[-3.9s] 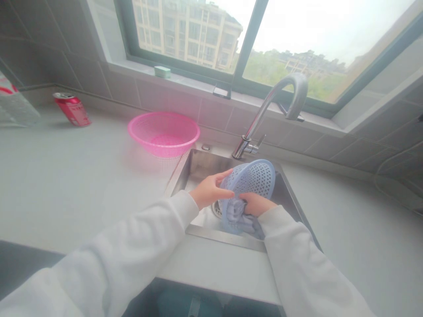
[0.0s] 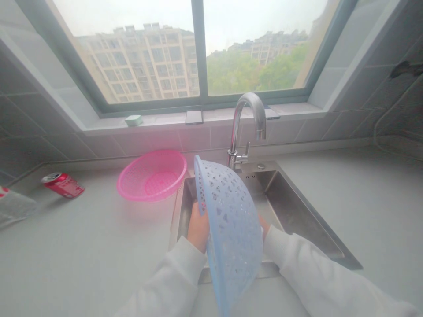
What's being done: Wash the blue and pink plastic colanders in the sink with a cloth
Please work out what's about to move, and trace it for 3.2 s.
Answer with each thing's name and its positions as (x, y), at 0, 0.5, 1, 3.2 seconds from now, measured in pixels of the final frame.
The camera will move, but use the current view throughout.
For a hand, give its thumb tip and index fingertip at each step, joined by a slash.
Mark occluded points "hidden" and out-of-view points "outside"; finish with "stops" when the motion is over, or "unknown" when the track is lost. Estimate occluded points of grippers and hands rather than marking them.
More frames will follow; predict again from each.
blue plastic colander: hidden hidden (231, 229) (214, 180)
purple striped cloth: hidden hidden (260, 185) (261, 224)

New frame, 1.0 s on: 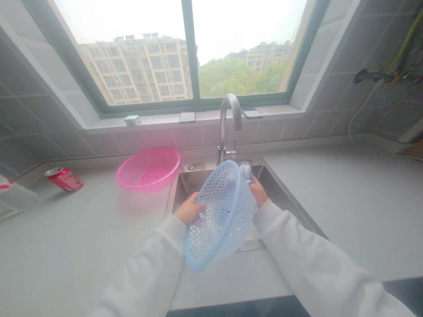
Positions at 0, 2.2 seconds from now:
blue plastic colander: (220, 216) (205, 172)
purple striped cloth: (245, 174) (245, 207)
left hand: (209, 207)/(207, 196) (173, 181)/(164, 173)
right hand: (240, 183)/(240, 175) (238, 185)/(240, 198)

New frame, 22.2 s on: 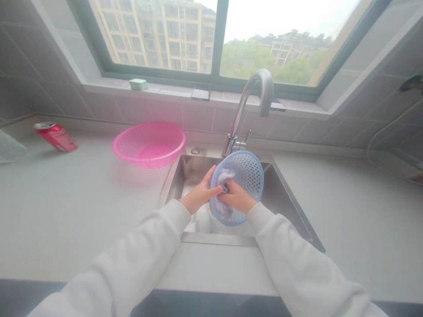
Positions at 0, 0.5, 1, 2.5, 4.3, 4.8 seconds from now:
blue plastic colander: (239, 185) (241, 189) (243, 194) (215, 174) (148, 150) (148, 150)
pink plastic colander: (149, 144) (149, 144) (149, 144) (149, 144) (223, 144) (216, 148)
purple striped cloth: (224, 192) (226, 210) (240, 171) (251, 195) hidden hidden
right hand: (219, 194)/(212, 180) (235, 207)/(230, 206) (240, 175)/(242, 167) (246, 178)/(246, 177) unknown

